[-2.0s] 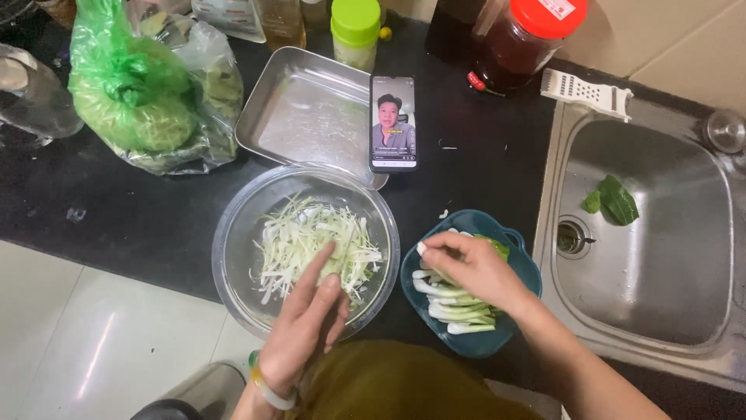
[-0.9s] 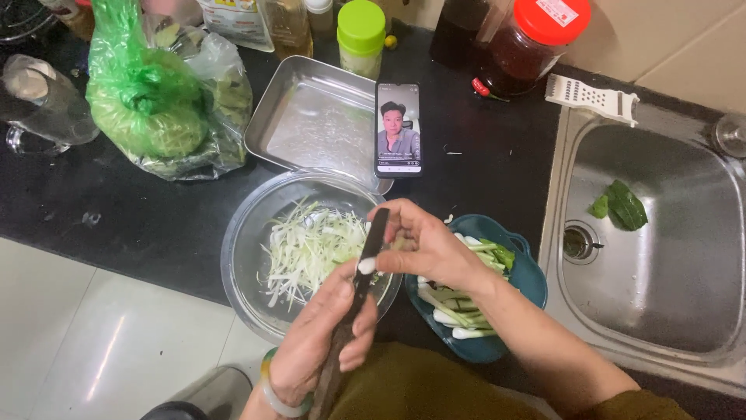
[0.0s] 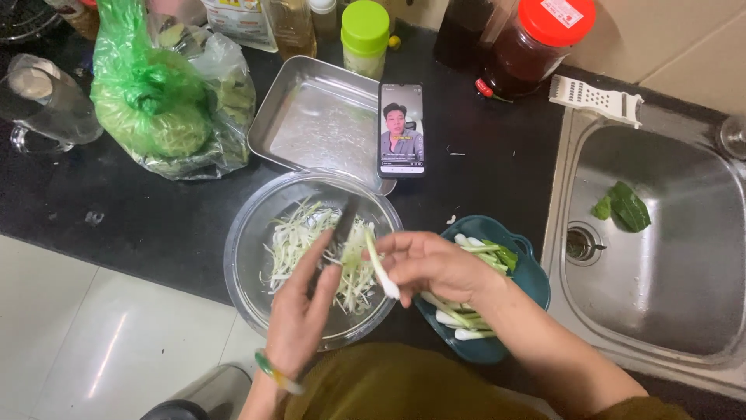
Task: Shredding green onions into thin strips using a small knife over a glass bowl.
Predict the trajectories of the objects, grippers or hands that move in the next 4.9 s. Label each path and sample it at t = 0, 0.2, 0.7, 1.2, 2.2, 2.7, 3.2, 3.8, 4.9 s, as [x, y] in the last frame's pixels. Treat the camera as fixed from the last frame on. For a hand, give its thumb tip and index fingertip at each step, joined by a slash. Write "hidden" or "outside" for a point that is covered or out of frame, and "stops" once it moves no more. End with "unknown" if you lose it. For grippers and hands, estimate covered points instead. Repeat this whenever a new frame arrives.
small dark-bladed knife: [328, 257] [363, 272] [364, 276] [362, 265] [371, 273] [372, 268] [335, 248] [372, 279] [380, 277]
green onion stalk: [378, 264] [373, 229] [368, 234] [371, 227] [373, 229] [367, 243] [374, 272] [370, 244] [377, 241]
left hand: [337, 271]/[328, 231] [366, 292]/[360, 248] [370, 293]/[364, 251] [357, 282]/[357, 242] [373, 287]/[366, 243] [371, 284]/[362, 263] [341, 264]/[332, 229] [371, 297]/[361, 248] [375, 293]/[376, 260]
right hand: [387, 279]/[360, 259] [378, 244]/[363, 225] [380, 246]/[371, 231] [374, 245]/[370, 235] [377, 231]/[372, 219] [382, 260]/[370, 238] [385, 288]/[368, 271] [375, 252]/[366, 239] [380, 250]/[373, 244]

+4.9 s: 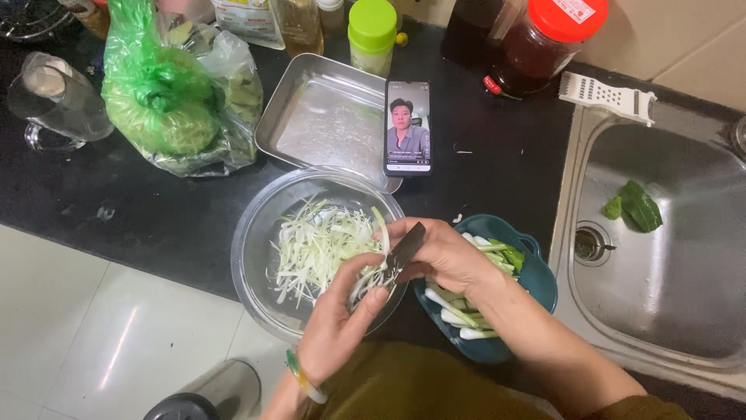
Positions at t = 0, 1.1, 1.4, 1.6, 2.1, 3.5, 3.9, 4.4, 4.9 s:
small dark-bladed knife: [386, 274] [392, 275] [391, 275] [392, 277] [376, 272] [339, 306] [360, 319] [373, 323] [376, 280]
green onion stalk: [384, 238] [390, 238] [391, 240] [392, 243] [389, 287] hidden hidden hidden hidden
green onion stalk: hidden hidden hidden hidden hidden [452, 258] [412, 269] [400, 280] [373, 241]
left hand: [381, 290]/[382, 258] [382, 294]/[384, 248] [383, 292]/[388, 254] [382, 293]/[388, 264] [368, 290]/[369, 272] [342, 277]/[360, 246] [363, 292]/[395, 266] [365, 307]/[393, 283] [380, 297]/[381, 259]
right hand: [386, 248]/[379, 242] [392, 246]/[377, 225] [393, 246]/[376, 229] [392, 261]/[374, 239] [395, 297]/[387, 287] [457, 266]/[456, 263] [415, 272]/[407, 268] [402, 291]/[401, 258] [400, 262]/[376, 239]

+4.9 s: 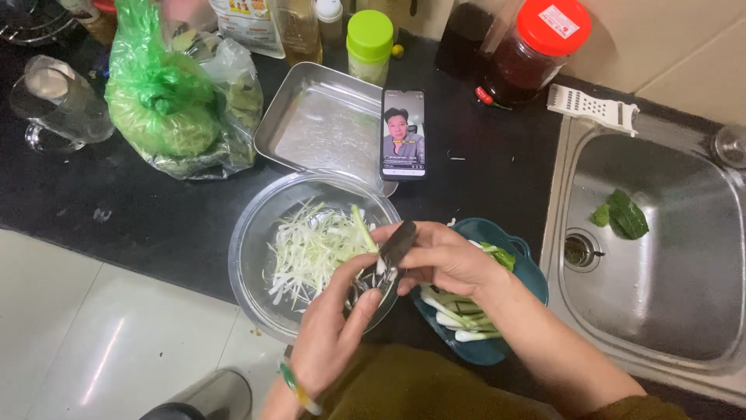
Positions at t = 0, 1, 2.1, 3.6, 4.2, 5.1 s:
small dark-bladed knife: [372, 278] [373, 279] [372, 269] [382, 263] [345, 249] [377, 264]
green onion stalk: [369, 241] [384, 218] [380, 219] [378, 233] [372, 266] [373, 232]
left hand: [376, 294]/[377, 258] [374, 296]/[369, 253] [374, 285]/[365, 246] [375, 284]/[370, 243] [349, 261]/[348, 234] [372, 280]/[366, 243]
right hand: [396, 261]/[372, 239] [381, 233]/[369, 219] [378, 239]/[366, 226] [378, 235]/[368, 227] [380, 284]/[356, 273] [374, 234]/[364, 226]

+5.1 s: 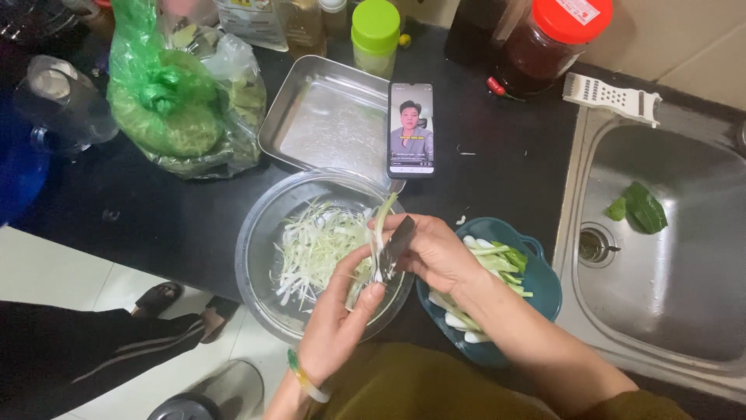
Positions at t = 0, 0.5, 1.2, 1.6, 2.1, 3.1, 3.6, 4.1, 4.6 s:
small dark-bladed knife: [382, 268] [380, 263] [375, 266] [386, 265] [385, 272] [301, 296] [298, 308] [306, 300] [324, 296]
green onion stalk: [379, 233] [379, 254] [383, 225] [383, 229] [388, 232] [394, 237] hidden hidden hidden
left hand: [378, 286]/[371, 246] [376, 285]/[372, 248] [371, 286]/[363, 240] [379, 287]/[374, 245] [379, 289]/[379, 254] [297, 296]/[308, 256] [297, 272]/[321, 238] [327, 286]/[303, 237] [326, 272]/[361, 265]
right hand: [380, 236]/[370, 226] [388, 273]/[383, 268] [385, 229]/[374, 215] [382, 234]/[372, 221] [390, 259]/[377, 242] [400, 251]/[398, 255] [402, 225]/[392, 217] [449, 257]/[445, 260] [442, 277]/[434, 276]

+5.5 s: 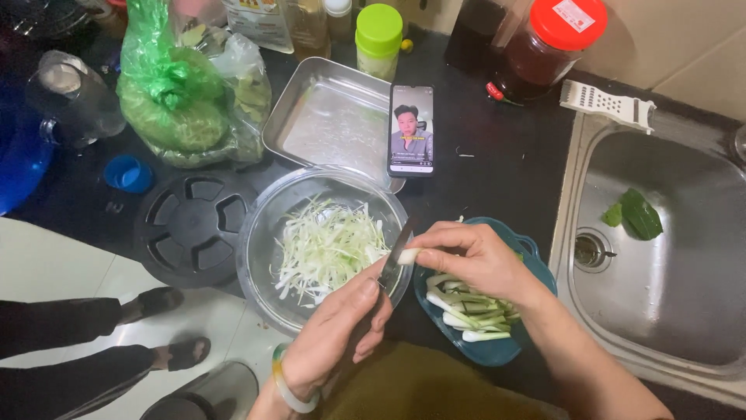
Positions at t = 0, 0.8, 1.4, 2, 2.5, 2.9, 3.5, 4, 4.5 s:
small dark-bladed knife: [375, 297] [367, 308] [320, 290] [370, 262] [364, 257] [342, 261] [347, 258] [361, 261] [357, 253]
green onion stalk: [417, 254] [395, 271] [338, 241] [373, 240] [372, 262] [375, 249] [370, 250] [357, 218] [364, 219]
left hand: [376, 283]/[401, 249] [368, 290]/[390, 265] [316, 267]/[340, 253] [372, 281]/[368, 236] [365, 275]/[363, 231] [354, 265]/[346, 231] [351, 270]/[337, 236] [368, 279]/[355, 236] [364, 273]/[354, 238]
right hand: [417, 256]/[403, 252] [400, 256]/[405, 269] [594, 200]/[577, 196] [387, 243]/[371, 209] [378, 268]/[367, 245] [368, 264]/[373, 253] [375, 255]/[367, 251] [362, 226]/[362, 230] [378, 248]/[378, 239]

